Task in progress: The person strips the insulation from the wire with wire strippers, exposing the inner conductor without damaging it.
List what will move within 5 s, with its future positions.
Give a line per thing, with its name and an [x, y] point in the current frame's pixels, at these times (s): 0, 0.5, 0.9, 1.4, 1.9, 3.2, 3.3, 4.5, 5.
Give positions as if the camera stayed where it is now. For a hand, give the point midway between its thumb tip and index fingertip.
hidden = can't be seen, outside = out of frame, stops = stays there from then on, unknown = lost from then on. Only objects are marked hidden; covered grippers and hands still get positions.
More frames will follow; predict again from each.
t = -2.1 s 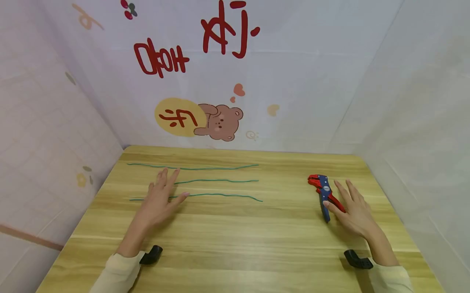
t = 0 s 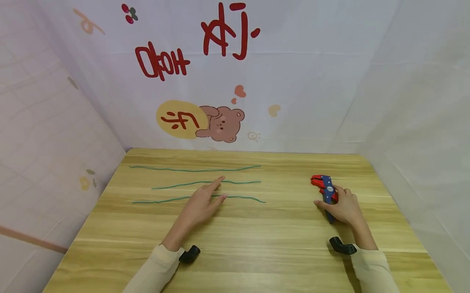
red and blue wire strippers: [329, 191] [329, 191] [327, 192] [328, 193] [329, 194] [330, 193] [330, 192] [322, 187] [316, 185]
green insulated wire: [189, 197] [189, 197] [189, 197] [189, 197] [198, 197] [196, 200] [196, 200] [195, 203] [195, 205]
left hand: [225, 188] [233, 188] [240, 193] [239, 200] [238, 201] [238, 201] [238, 201] [235, 200] [235, 198]
right hand: [327, 195] [327, 197] [329, 202] [329, 204] [329, 207] [327, 202] [326, 202] [313, 193] [309, 192]

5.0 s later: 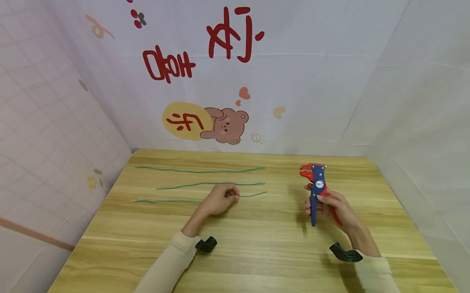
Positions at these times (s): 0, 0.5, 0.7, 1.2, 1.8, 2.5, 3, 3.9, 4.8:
red and blue wire strippers: [319, 186] [316, 189] [313, 188] [310, 188] [304, 185] [295, 183] [291, 184] [284, 184] [279, 187]
green insulated wire: [200, 202] [199, 202] [199, 200] [198, 198] [196, 193] [191, 191] [191, 190] stops
left hand: [238, 199] [240, 199] [241, 197] [244, 194] [240, 189] [240, 183] [244, 179] [244, 172] [243, 174]
right hand: [313, 193] [308, 200] [306, 199] [302, 197] [296, 197] [285, 195] [280, 195] [273, 198] [269, 206]

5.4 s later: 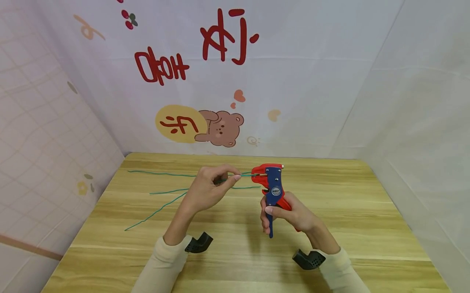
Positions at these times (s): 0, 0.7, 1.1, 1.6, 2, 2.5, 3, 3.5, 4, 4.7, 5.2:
red and blue wire strippers: [275, 193] [274, 194] [274, 194] [272, 193] [269, 193] [268, 194] [266, 194] [268, 193] [269, 194] [268, 192] hidden
green insulated wire: [186, 193] [185, 193] [185, 193] [184, 192] [183, 193] [184, 193] [185, 194] [187, 195] [192, 195] stops
right hand: [266, 213] [266, 215] [265, 214] [260, 212] [255, 212] [254, 212] [250, 212] [253, 211] stops

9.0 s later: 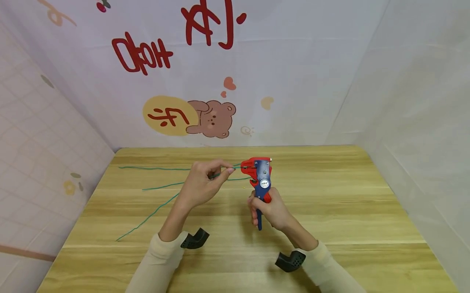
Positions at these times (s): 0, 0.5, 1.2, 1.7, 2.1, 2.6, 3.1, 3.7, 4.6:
red and blue wire strippers: [264, 186] [265, 184] [265, 184] [266, 186] [265, 184] [262, 186] [301, 166] [269, 187] [265, 190]
green insulated wire: [177, 195] [179, 195] [177, 198] [176, 197] [174, 195] [169, 194] [145, 201] [160, 197] [165, 197]
left hand: [234, 172] [235, 171] [234, 175] [234, 176] [232, 174] [228, 175] [207, 171] [220, 176] [224, 179]
right hand: [249, 205] [252, 203] [252, 205] [252, 206] [251, 205] [247, 205] [276, 183] [253, 206] [251, 211]

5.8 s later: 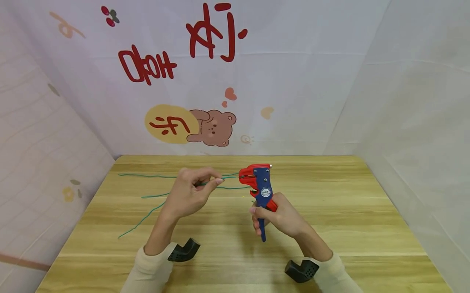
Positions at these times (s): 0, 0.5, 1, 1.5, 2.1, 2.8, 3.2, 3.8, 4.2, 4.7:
red and blue wire strippers: [265, 195] [265, 195] [327, 170] [295, 180] stops
green insulated wire: [164, 203] [162, 206] [113, 222] [139, 212] [159, 208] [169, 212] [172, 216] stops
left hand: [222, 184] [220, 184] [173, 169] [198, 173] [217, 182] [227, 194] [230, 200] [233, 207] [233, 201] [237, 192]
right hand: [252, 216] [253, 218] [302, 185] [280, 197] [281, 195] stops

